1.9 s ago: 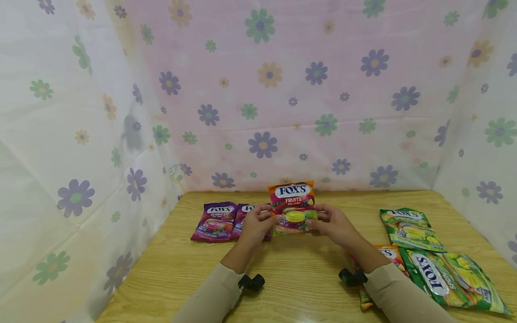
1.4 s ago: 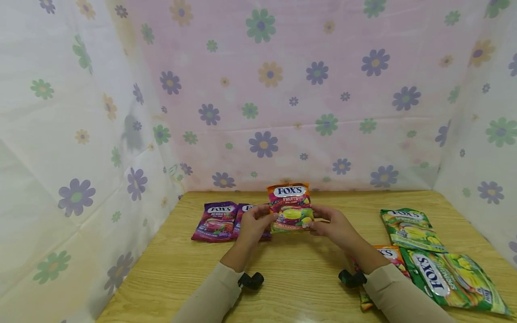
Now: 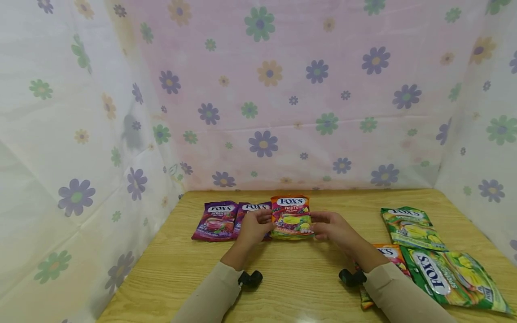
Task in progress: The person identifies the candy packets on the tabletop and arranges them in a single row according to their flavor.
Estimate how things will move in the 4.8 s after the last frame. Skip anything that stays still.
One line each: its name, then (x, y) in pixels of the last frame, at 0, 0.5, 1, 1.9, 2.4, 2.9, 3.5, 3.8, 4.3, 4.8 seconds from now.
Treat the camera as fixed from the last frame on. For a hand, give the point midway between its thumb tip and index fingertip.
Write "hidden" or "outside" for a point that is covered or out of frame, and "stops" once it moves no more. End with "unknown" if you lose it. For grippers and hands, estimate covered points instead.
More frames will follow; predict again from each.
left hand: (270, 217) (270, 219) (271, 221) (268, 222) (265, 222) (265, 224) (265, 222) (266, 219) (287, 221) (320, 235)
right hand: (304, 219) (304, 221) (304, 221) (300, 225) (298, 227) (298, 227) (298, 226) (304, 222) (339, 225) (378, 227)

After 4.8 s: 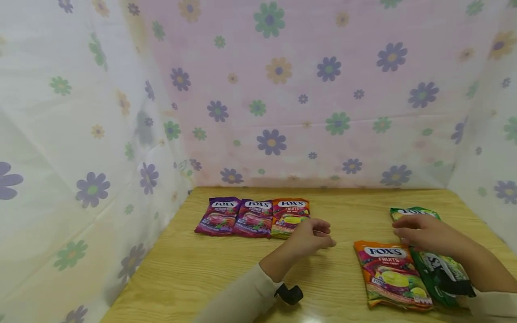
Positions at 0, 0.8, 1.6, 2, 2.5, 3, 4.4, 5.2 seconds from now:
orange Fox's Fruits candy packet: (392, 275) (392, 275) (389, 274) (378, 267) (377, 264) (374, 260) (354, 226) (337, 218)
left hand: (327, 233) (349, 251) (352, 255) (343, 247) (341, 252) (341, 249) (324, 220) (314, 215)
right hand: (387, 227) (399, 239) (395, 243) (386, 243) (384, 249) (383, 249) (362, 216) (347, 210)

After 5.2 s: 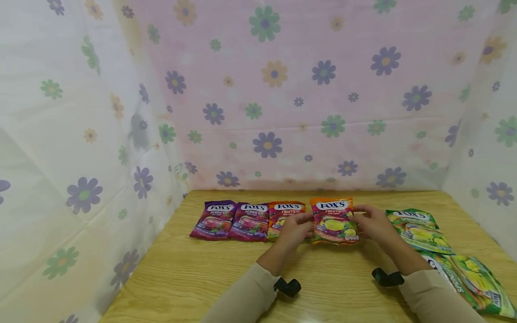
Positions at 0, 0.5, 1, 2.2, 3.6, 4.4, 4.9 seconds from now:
right hand: (344, 212) (343, 216) (343, 220) (340, 223) (335, 224) stops

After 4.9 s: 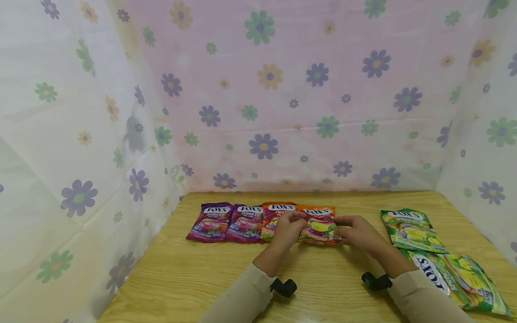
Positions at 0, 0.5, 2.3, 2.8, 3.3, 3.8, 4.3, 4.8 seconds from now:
green Fox's candy packet: (412, 231) (412, 231) (412, 230) (409, 229) (404, 222) (395, 220) (383, 221) (368, 222)
left hand: (303, 218) (323, 216) (379, 226) (377, 225) (373, 221) (365, 222) (354, 222) (339, 222)
right hand: (328, 225) (348, 217) unknown

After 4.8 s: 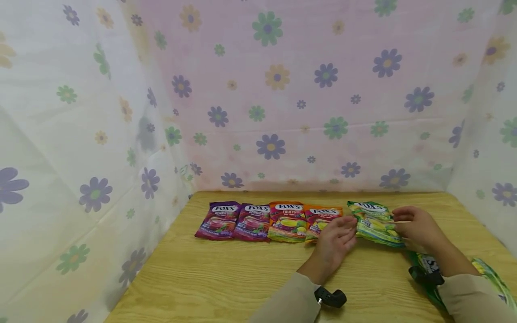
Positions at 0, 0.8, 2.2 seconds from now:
green Fox's candy packet: (375, 223) (362, 226) (361, 227)
right hand: (387, 219) (371, 222) (366, 227)

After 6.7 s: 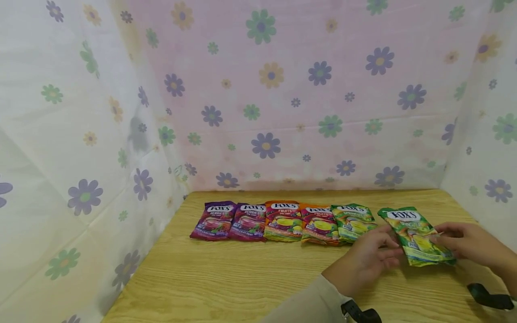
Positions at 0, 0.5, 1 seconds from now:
green Fox's candy packet: (415, 236) (407, 225) (403, 222)
left hand: (388, 236) (382, 229) (376, 228)
right hand: (425, 230) (417, 221) (417, 219)

